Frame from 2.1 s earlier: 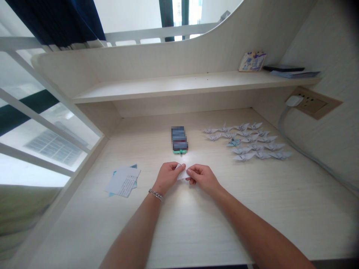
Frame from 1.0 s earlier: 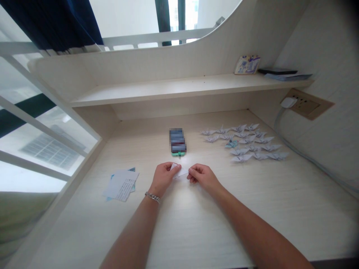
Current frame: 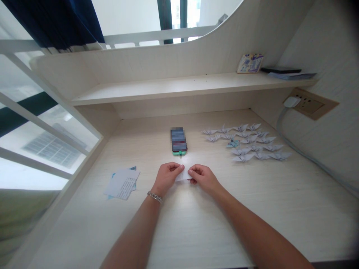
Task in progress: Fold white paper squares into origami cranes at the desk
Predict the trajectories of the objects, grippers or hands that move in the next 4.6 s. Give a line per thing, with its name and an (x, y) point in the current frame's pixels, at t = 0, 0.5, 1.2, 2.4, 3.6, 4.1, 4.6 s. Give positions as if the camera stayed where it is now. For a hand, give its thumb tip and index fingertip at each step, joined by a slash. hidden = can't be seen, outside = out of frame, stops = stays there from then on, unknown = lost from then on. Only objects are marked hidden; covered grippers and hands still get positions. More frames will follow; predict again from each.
left hand: (185, 168)/(184, 170) (180, 164)/(180, 167) (178, 162)/(178, 165) (187, 170)/(186, 172) (178, 163)/(177, 168) (182, 165)/(181, 170) (186, 169)/(186, 173)
right hand: (188, 172)/(189, 175) (188, 171)/(190, 175) (191, 167)/(191, 173) (189, 172)/(189, 175) (193, 166)/(192, 170) (190, 170)/(190, 174) (189, 172)/(189, 175)

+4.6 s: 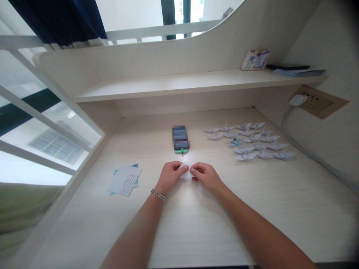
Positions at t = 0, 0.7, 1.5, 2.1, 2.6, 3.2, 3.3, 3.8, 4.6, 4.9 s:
folded white origami paper: (187, 173) (178, 164) (185, 167) (187, 177) (192, 178) (193, 177) (192, 178) (190, 172) (190, 177) (183, 167)
left hand: (188, 167)/(188, 171) (177, 160)/(176, 166) (180, 161)/(180, 165) (188, 170)/(189, 172) (184, 174)/(187, 176) (185, 172)/(187, 175) (185, 173)/(187, 176) (184, 166)/(184, 170) (190, 169)/(189, 172) (178, 160)/(178, 162)
right hand: (191, 170)/(191, 173) (196, 172)/(195, 174) (196, 172)/(195, 174) (193, 167)/(193, 169) (197, 166)/(198, 168) (198, 165)/(198, 167) (198, 166)/(198, 167) (198, 164)/(199, 166) (194, 172)/(191, 174) (196, 173)/(195, 176)

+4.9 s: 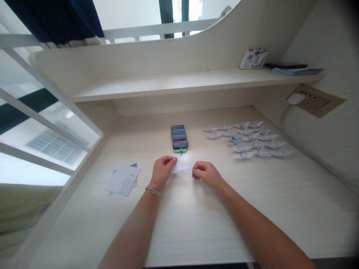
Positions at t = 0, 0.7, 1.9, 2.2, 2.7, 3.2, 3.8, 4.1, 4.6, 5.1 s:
left hand: (177, 159)/(176, 161) (180, 160)/(182, 164) (187, 168)/(186, 163) (184, 164)/(181, 160) (184, 163)/(181, 161) stops
right hand: (194, 172)/(194, 175) (191, 167)/(192, 171) (193, 164)/(194, 158) (190, 167)/(189, 166) (191, 166)/(189, 168) (191, 166)/(189, 168) (190, 167)/(189, 169) (190, 167)/(189, 169) (190, 170)/(189, 167) (192, 167)/(190, 165)

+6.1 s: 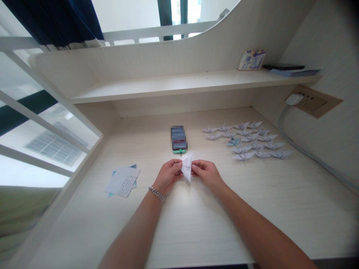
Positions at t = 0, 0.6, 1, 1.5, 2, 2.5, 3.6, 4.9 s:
left hand: (183, 164)/(183, 163) (183, 164)/(183, 164) (184, 164)/(183, 164) (192, 173)/(187, 163) (190, 172)/(187, 162) (189, 171)/(187, 161) (185, 163)/(187, 164) (186, 166)/(182, 161)
right hand: (191, 167)/(188, 165) (191, 168)/(188, 165) (191, 168)/(190, 164) (191, 168)/(191, 165) (191, 169)/(190, 166) (193, 168)/(191, 165) (195, 171)/(188, 167) (198, 159)/(194, 161)

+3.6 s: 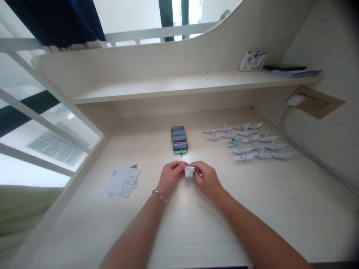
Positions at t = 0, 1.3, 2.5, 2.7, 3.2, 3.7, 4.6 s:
left hand: (186, 164)/(187, 164) (186, 166)/(183, 162) (190, 170)/(188, 162) stops
right hand: (195, 171)/(188, 168) (198, 160)/(194, 161) (193, 166)/(192, 159) (193, 166)/(192, 161) (194, 167)/(190, 161) (194, 166)/(192, 162) (193, 166)/(190, 164)

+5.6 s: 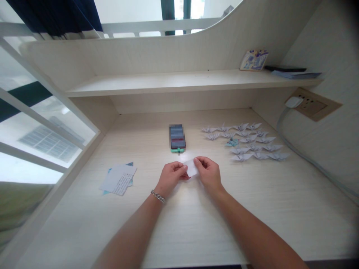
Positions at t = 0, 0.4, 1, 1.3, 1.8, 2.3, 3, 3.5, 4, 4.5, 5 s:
folded white origami paper: (191, 168) (191, 168) (186, 161) (187, 160) (187, 160) (187, 160) (187, 160) (186, 159) (186, 159) (186, 163) (184, 166)
left hand: (189, 167)/(187, 171) (192, 170)/(188, 173) (189, 168)/(187, 167) (189, 168)/(187, 166) (189, 167)/(185, 166) (189, 170)/(187, 165) (186, 168)/(183, 162) (187, 168)/(183, 163) (187, 168)/(183, 162) (174, 159)/(170, 154) (185, 166)/(184, 164)
right hand: (196, 160)/(194, 161) (196, 160)/(194, 161) (188, 167)/(190, 159) (189, 166)/(192, 159) (190, 165)/(192, 159) (189, 167)/(192, 159) (186, 168)/(190, 159) (190, 166)/(193, 158) (189, 165)/(193, 157) (187, 168)/(192, 160) (189, 163)/(190, 166)

